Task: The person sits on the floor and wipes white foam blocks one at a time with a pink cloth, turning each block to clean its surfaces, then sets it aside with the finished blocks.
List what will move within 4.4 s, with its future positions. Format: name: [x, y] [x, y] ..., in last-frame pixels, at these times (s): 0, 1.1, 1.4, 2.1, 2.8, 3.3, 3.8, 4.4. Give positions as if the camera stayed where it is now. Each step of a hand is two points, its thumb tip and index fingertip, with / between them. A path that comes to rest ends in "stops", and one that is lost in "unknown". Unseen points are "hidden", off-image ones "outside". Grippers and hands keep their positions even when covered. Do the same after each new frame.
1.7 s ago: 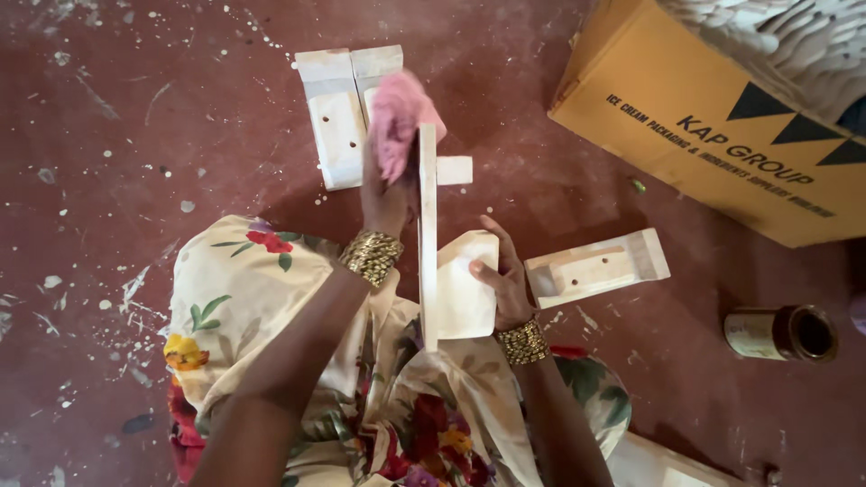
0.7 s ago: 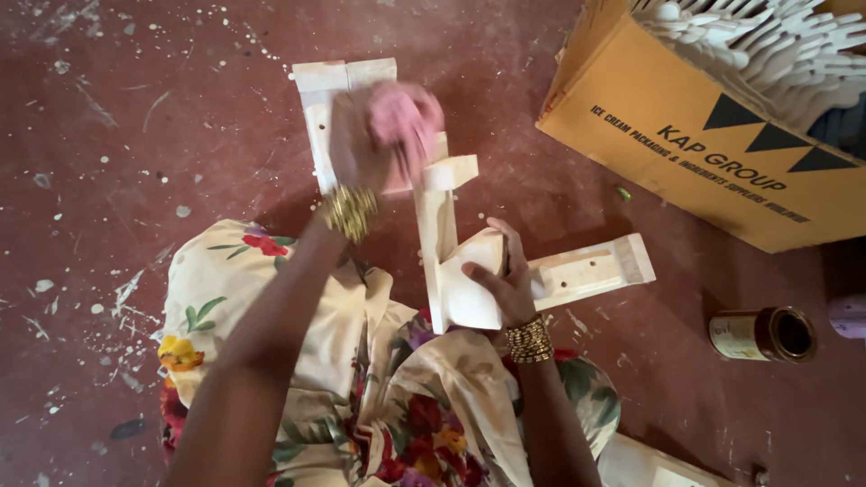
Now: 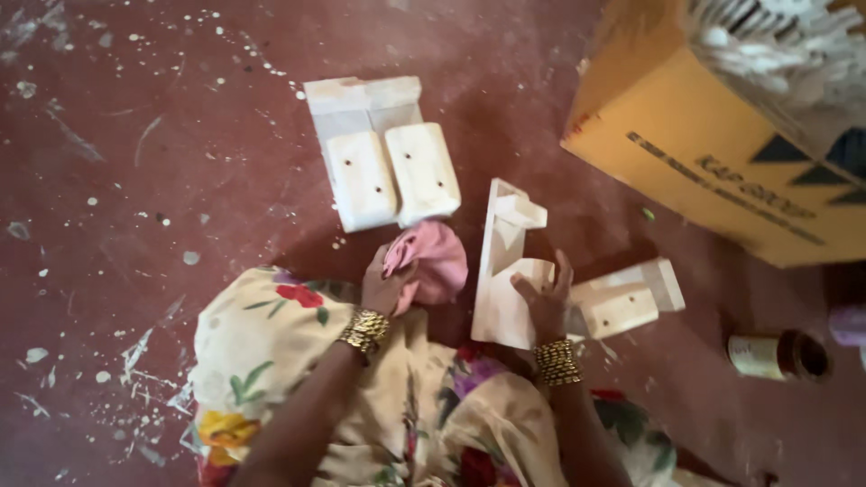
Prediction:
pink cloth: [430, 262] [415, 245] [410, 241] [422, 267] [554, 296] [526, 237] [526, 246] [515, 330]
white block with two holes: [514, 268] [454, 141] [447, 133] stops
white block with two holes: [624, 302] [624, 302] [624, 302] [573, 290] [485, 292] [501, 260] [511, 260] [509, 266]
left hand: [412, 261]/[410, 241] [405, 255]/[369, 217] [401, 251]/[374, 211] [413, 268]/[401, 225] [490, 311]/[488, 278] [503, 303]/[486, 254] [508, 303]/[487, 252] [510, 313]/[480, 250]
right hand: [513, 276]/[555, 249] [427, 160]/[490, 136] [429, 177]/[492, 135] [543, 282]/[626, 277] [541, 320]/[565, 290] [524, 241]/[530, 211] [525, 261]/[525, 230] [504, 346]/[514, 320]

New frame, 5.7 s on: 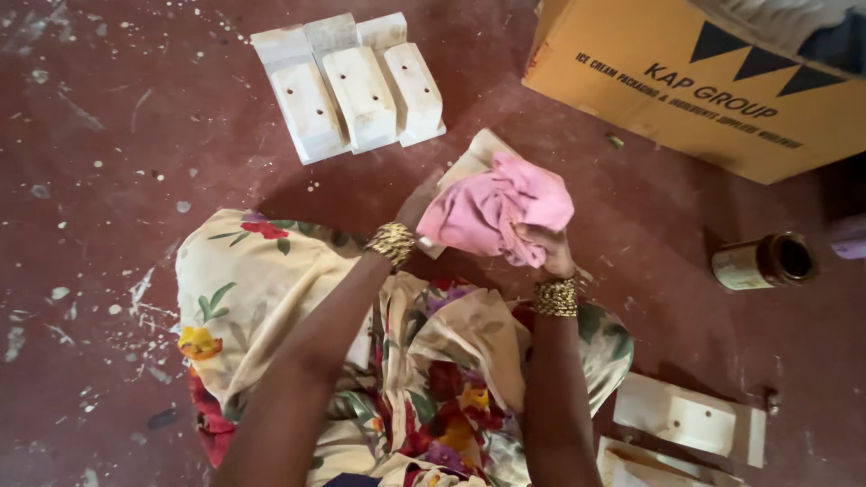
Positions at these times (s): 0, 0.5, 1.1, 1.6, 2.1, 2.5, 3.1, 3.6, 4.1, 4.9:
pink cloth: [498, 208] [468, 177] [465, 180] [426, 153] [420, 148] [426, 152] [375, 144] [421, 192] [410, 191] [461, 211]
white block with two holes: [467, 169] [488, 167] [488, 167] [467, 185] [462, 179] [463, 183] [455, 198] [475, 180] [476, 187] [488, 166]
left hand: [465, 191]/[451, 158] [474, 200]/[461, 177] [472, 208]/[443, 171] [442, 186]/[418, 146] [434, 180]/[414, 144] [442, 183]/[416, 150] [419, 169]/[406, 158] [440, 197]/[433, 181] [413, 216]/[397, 176] [449, 227]/[454, 203]
right hand: [517, 227]/[511, 214] [502, 208]/[504, 178] [462, 220]/[461, 210] [531, 168]/[539, 161] [561, 142]/[535, 149] [590, 155]/[593, 167] [482, 214]/[510, 185] [433, 210]/[477, 163] [447, 219]/[495, 177] [483, 214]/[513, 162]

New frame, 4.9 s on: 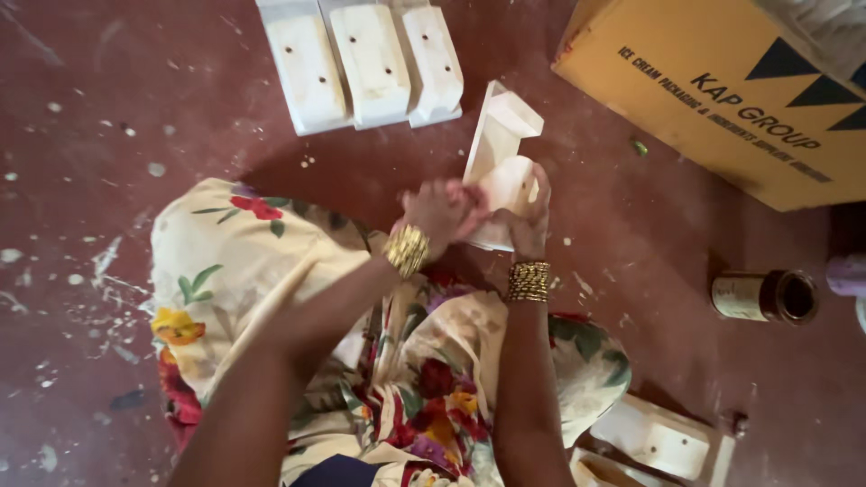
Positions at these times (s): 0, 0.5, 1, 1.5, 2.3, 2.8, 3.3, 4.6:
pink cloth: [467, 208] [419, 201] [483, 209] [477, 177] outside [545, 218] outside [491, 47]
white block with two holes: [503, 165] [508, 175] [518, 174] [517, 168] [477, 195] [567, 145] [505, 162] [467, 191]
left hand: [452, 225]/[461, 199] [422, 232]/[410, 202] [484, 236]/[482, 190] [480, 192]/[474, 169] outside [535, 238]/[564, 198] outside [485, 83]/[467, 29]
right hand: [491, 217]/[531, 164] [516, 205]/[549, 173] [516, 195]/[553, 176] [515, 186]/[548, 170] [515, 245]/[524, 203] [555, 222]/[534, 199] [537, 224]/[510, 203] [510, 223]/[504, 201]

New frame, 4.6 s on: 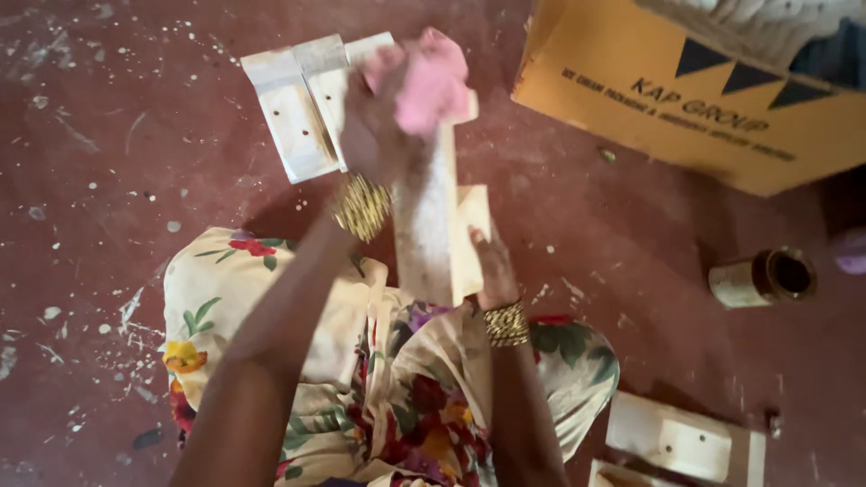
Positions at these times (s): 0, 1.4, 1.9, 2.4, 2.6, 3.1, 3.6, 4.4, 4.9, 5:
pink cloth: [425, 81] [394, 106] [394, 99] [397, 79] [378, 116] [400, 109] [447, 216] [335, 233] [503, 199] [515, 208]
white block with two holes: [438, 210] [448, 185] [454, 167] [425, 184] [436, 185] [507, 162] [514, 161] [452, 209] [440, 209] [443, 201]
left hand: [427, 111]/[402, 70] [390, 135]/[373, 94] [395, 133]/[378, 108] [391, 105]/[391, 68] [363, 125]/[366, 108] [390, 133]/[379, 100] [428, 230]/[440, 192] [331, 246]/[333, 236] [450, 249]/[433, 204] [470, 261]/[426, 207]
right hand: [480, 233]/[475, 216] [465, 228]/[497, 190] [462, 228]/[490, 199] [451, 235]/[466, 203] [455, 234]/[474, 204] [534, 223]/[513, 205] [509, 220]/[485, 202] [446, 237]/[479, 207] [493, 217]/[517, 179] [514, 214]/[551, 186]

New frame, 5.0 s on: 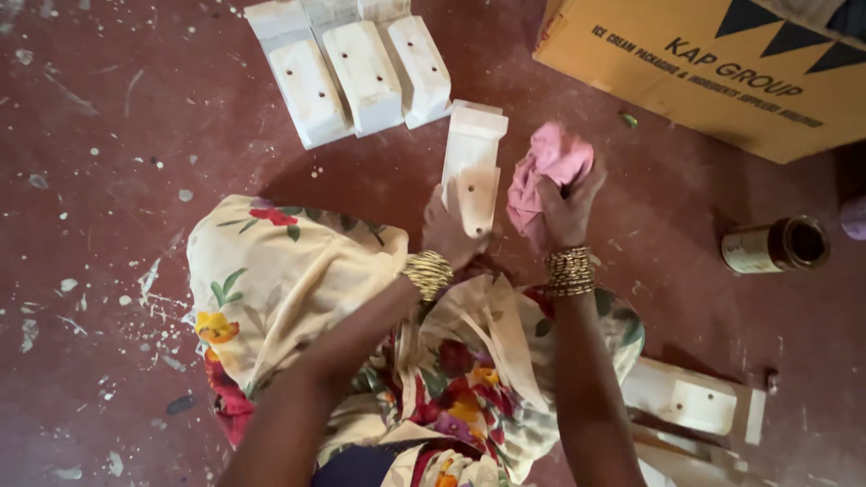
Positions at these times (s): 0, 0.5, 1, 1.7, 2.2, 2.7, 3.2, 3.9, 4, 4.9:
pink cloth: [545, 176] [501, 152] [448, 147] [425, 215] [430, 145] [366, 249] [365, 208] [360, 208] [353, 203] [384, 174]
white block with two holes: [471, 168] [441, 176] [452, 168] [429, 179] [426, 184] [436, 176] [425, 167] [439, 156] [446, 162] [467, 79]
left hand: [496, 228]/[452, 173] [427, 212]/[411, 157] [428, 211]/[413, 158] [407, 252]/[374, 181] [414, 232]/[391, 189] [387, 211]/[380, 189] [356, 191]/[350, 169] [356, 186]/[366, 185] [342, 178]/[351, 177] [373, 164]/[375, 153]
right hand: [544, 182]/[583, 153] [507, 168]/[525, 141] [444, 182]/[443, 153] [438, 228]/[414, 221] [410, 150]/[420, 123] [371, 264]/[363, 239] [393, 187]/[433, 165] [397, 186]/[414, 164] [421, 182]/[459, 149] [464, 103]/[485, 53]

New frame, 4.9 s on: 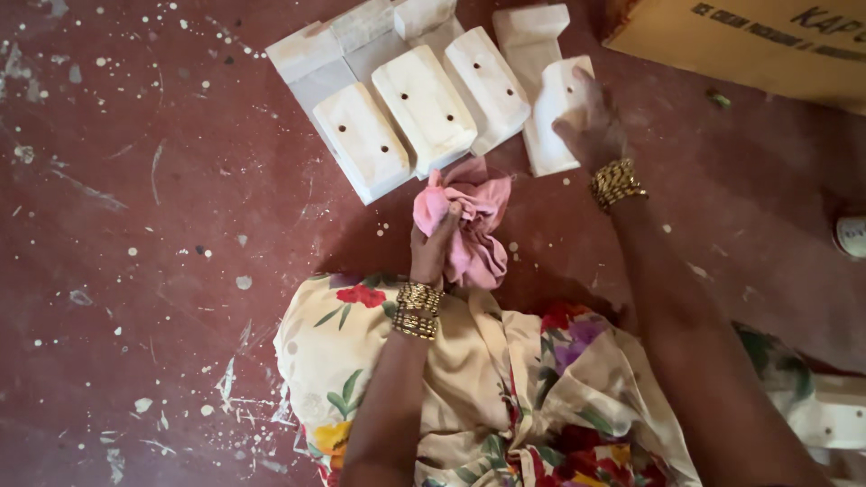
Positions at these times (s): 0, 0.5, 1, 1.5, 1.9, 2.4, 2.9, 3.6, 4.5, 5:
pink cloth: [465, 219] [439, 217] [407, 223] [405, 234] [460, 265] [511, 244] [515, 241] [489, 204] [692, 187] [671, 177]
white block with two holes: [552, 92] [551, 69] stops
white block with two holes: [410, 92] [410, 92] [417, 98] [474, 190] [497, 217] [476, 192] [473, 192] [474, 199] [495, 212] [495, 212]
left hand: [454, 212]/[447, 194] [421, 203]/[411, 190] [378, 205]/[360, 193] [375, 220]/[349, 203] [443, 267]/[445, 225] [534, 285]/[495, 211] [533, 285]/[492, 216] [532, 292]/[470, 208] [530, 281]/[491, 239] [552, 177]/[549, 160]
right hand: [549, 122]/[576, 60] [431, 96]/[455, 34] [407, 143]/[411, 86] [489, 253]/[494, 201] [496, 300]/[524, 231] [502, 260]/[496, 230] [540, 285]/[506, 254] [500, 219]/[474, 194] [728, 205]/[740, 171] [715, 191]/[701, 164]

